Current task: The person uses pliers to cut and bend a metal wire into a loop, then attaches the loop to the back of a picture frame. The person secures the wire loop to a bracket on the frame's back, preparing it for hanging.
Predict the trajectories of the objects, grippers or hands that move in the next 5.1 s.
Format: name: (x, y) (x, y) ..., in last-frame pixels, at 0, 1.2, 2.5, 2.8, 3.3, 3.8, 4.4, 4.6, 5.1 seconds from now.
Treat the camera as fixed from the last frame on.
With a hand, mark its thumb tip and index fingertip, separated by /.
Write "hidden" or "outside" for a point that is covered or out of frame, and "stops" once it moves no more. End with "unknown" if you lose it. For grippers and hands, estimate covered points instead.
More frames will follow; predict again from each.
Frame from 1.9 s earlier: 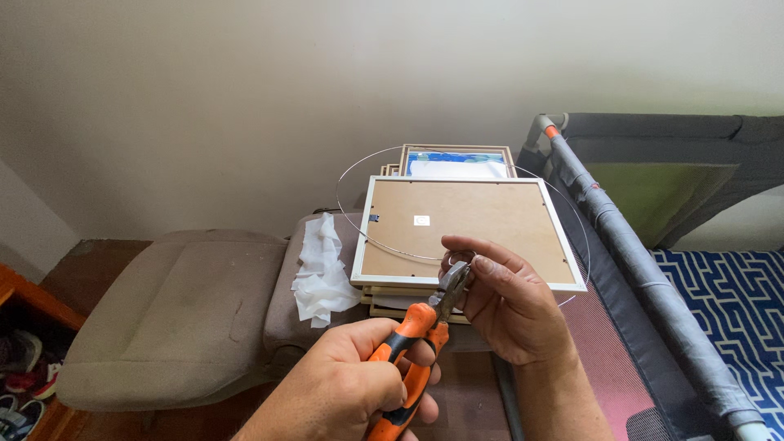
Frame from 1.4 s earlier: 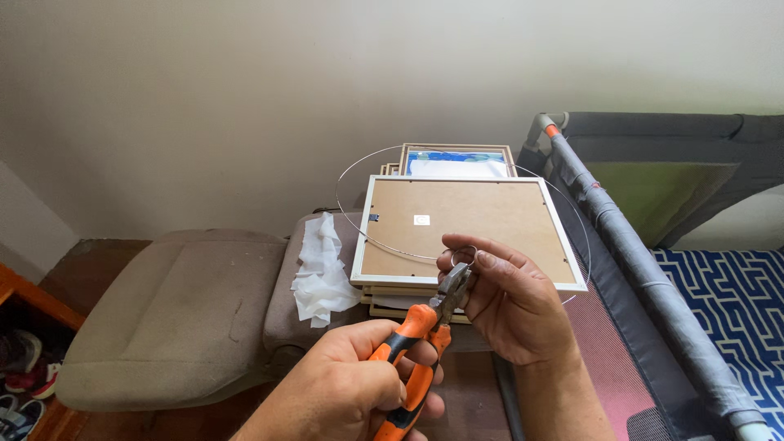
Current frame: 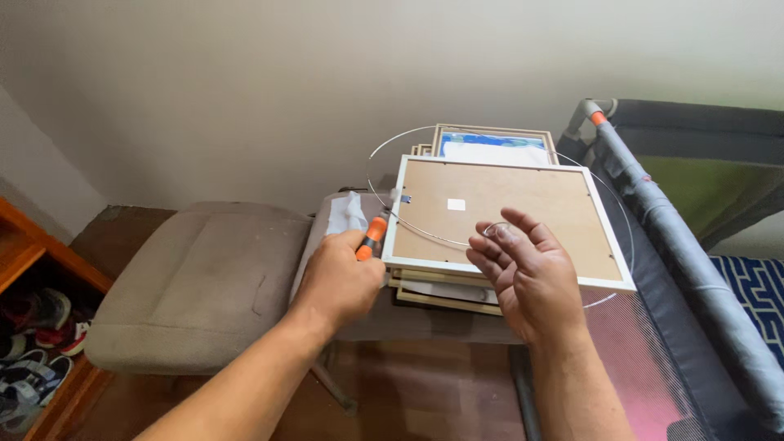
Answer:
orange and black pliers: (374, 235) (361, 288) stops
small wire loop: (496, 232) (436, 228) (386, 191) (377, 189) (305, 166) (218, 133) (249, 75) (282, 54) (359, 69)
white picture frame with brown backing: (502, 218) (502, 218) (490, 213) (483, 215) (416, 207) (323, 198) (320, 169) (366, 173) (413, 272)
long curved metal wire: (559, 153) (559, 153) (504, 139) (500, 136) (513, 120) (523, 144) (554, 157) stops
left hand: (373, 262)/(365, 266) (394, 219)/(394, 210) (385, 189)/(387, 201) (375, 183)/(380, 194) (298, 164)/(307, 175) (208, 125)/(224, 138) (239, 59)/(251, 73) (268, 41)/(282, 61) (346, 59)/(348, 73)
right hand: (505, 228)/(504, 211) (442, 225)/(442, 216) (452, 244)/(457, 241) (457, 214)/(464, 221) (485, 191)/(487, 193) (469, 214)/(466, 215) (475, 208)/(481, 185) (457, 130)/(461, 104) (538, 181)/(503, 189)

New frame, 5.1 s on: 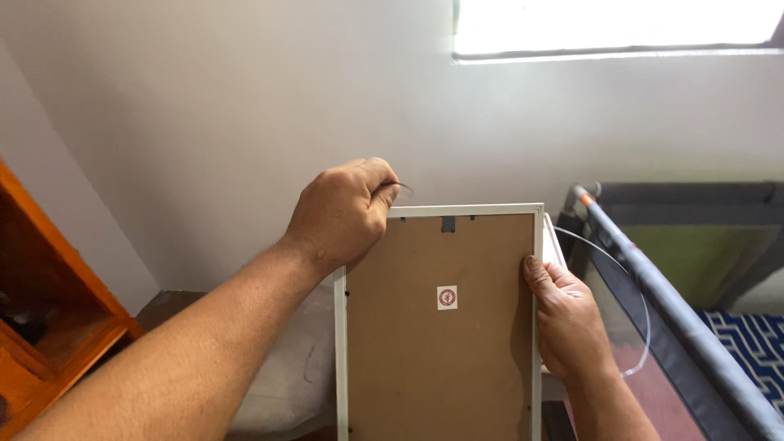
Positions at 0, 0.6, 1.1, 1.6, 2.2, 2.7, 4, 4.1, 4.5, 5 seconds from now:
orange and black pliers: (400, 350) (400, 350) (400, 350) (400, 350) (400, 350) (400, 350) (403, 330) (401, 327) (403, 327) (402, 294)
small wire loop: (399, 191) (472, 242) (507, 264) (529, 296) (529, 309) (564, 305) (548, 306) stops
white picture frame with brown backing: (441, 337) (473, 379) (475, 364) (468, 369) (466, 378) (502, 374) (495, 376) (496, 372) (492, 369) (491, 368)
left hand: (391, 187)/(391, 193) (466, 246)/(462, 253) (515, 264)/(508, 268) (524, 291)/(526, 294) (524, 308)/(522, 311) (411, 278)/(411, 279) (410, 333)/(396, 327) (412, 343)/(394, 329) (410, 327)/(396, 326) (403, 303)/(401, 309)
right hand: (536, 260)/(510, 265) (566, 323)/(539, 333) (557, 318)/(537, 316) (536, 336)/(525, 319) (537, 320)/(527, 313) (574, 309)/(569, 311) (557, 311)/(552, 311) stops

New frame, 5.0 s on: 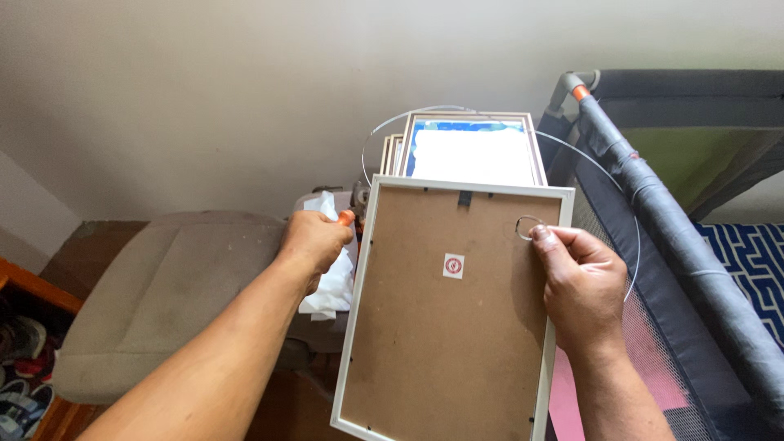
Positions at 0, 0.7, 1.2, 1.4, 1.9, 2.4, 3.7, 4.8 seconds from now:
orange and black pliers: (343, 223) (344, 193) (407, 196) (417, 194) (398, 216) (406, 215) (417, 198) (409, 245)
left hand: (351, 232)/(350, 238) (360, 194)/(364, 181) (405, 205)/(419, 191) (412, 197)/(425, 182) (370, 268)/(415, 232) (396, 242)/(411, 223) (397, 212)/(412, 213) (413, 263)/(439, 239)
right hand: (542, 234)/(534, 237) (537, 237)/(527, 238) (535, 241)/(526, 242) (534, 241)/(524, 243) (533, 239)/(523, 242) (532, 241)/(521, 244) stops

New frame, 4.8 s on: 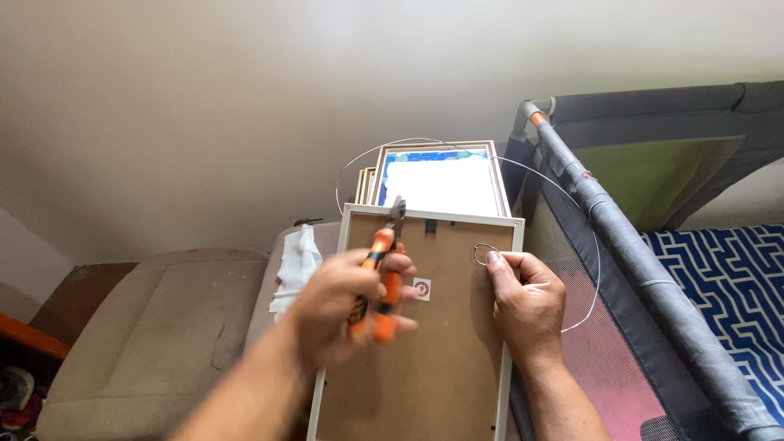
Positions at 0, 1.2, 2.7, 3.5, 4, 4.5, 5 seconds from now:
orange and black pliers: (382, 269) (409, 269) (414, 270) (434, 271) (421, 264) (306, 262) (323, 278)
left hand: (384, 287)/(408, 263) (372, 295)/(436, 272) (382, 293)/(431, 280) (429, 287)/(457, 274) (420, 275)/(449, 258) (324, 277)/(316, 286) (341, 290)/(328, 282)
right hand: (495, 259)/(488, 262) (502, 259)/(493, 263) (504, 259)/(496, 264) (501, 257)/(495, 263) (499, 257)/(491, 263) (503, 248)/(497, 252) (503, 243)/(496, 249)

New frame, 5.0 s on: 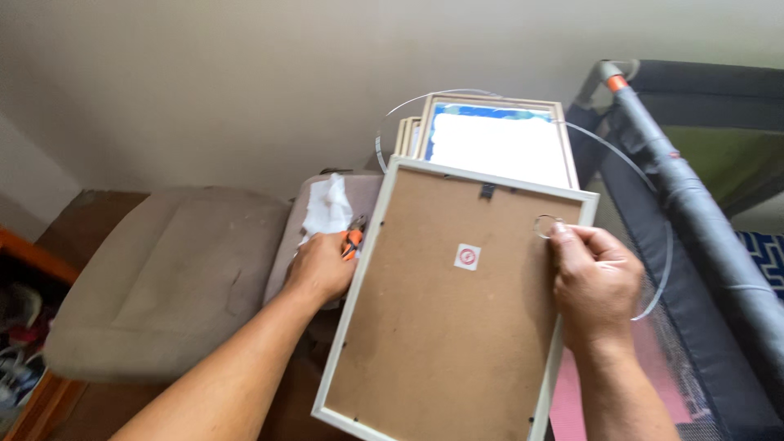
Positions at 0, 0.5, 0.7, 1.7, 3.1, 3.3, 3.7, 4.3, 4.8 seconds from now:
orange and black pliers: (350, 244) (385, 264) stops
small wire loop: (548, 227) (526, 226) (520, 231) (453, 213) (448, 213) (447, 214) (445, 216) (452, 222) (449, 209)
white picture frame with brown backing: (459, 300) (448, 312) (447, 312) (442, 317) stops
left hand: (364, 257)/(350, 246) (519, 232)/(509, 217) (520, 232)/(511, 220) (452, 203)/(445, 203) (443, 206)/(447, 208) (438, 206)/(442, 212) (440, 208)/(439, 209) (451, 217)/(447, 218) (436, 214)/(432, 223)
right hand: (561, 225)/(551, 231) (533, 238)/(524, 235) (530, 238)/(521, 235) (522, 248)/(519, 231) stops

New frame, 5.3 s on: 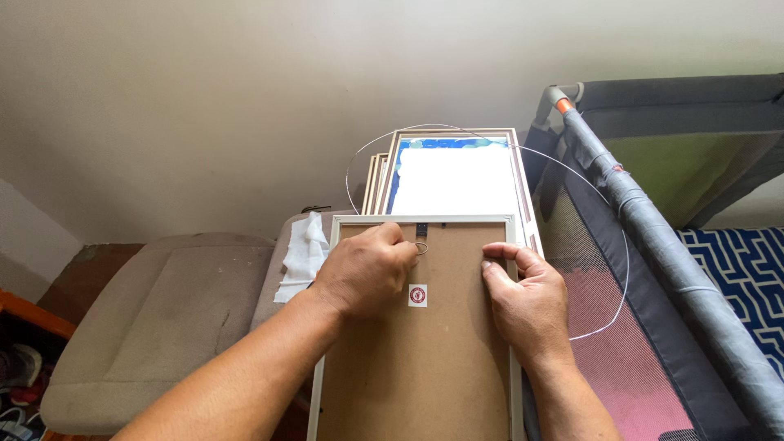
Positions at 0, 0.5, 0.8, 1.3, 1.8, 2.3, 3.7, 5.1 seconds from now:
small wire loop: (418, 247) (413, 242) (405, 243) (413, 241) (412, 237) (416, 235) (420, 230) (417, 222)
left hand: (408, 257)/(404, 265) (397, 247)/(400, 253) (386, 252)/(393, 255) (394, 246)/(405, 243) (392, 246)/(402, 246) (399, 249)/(411, 245) (411, 225)/(418, 225) (417, 214)/(410, 218)

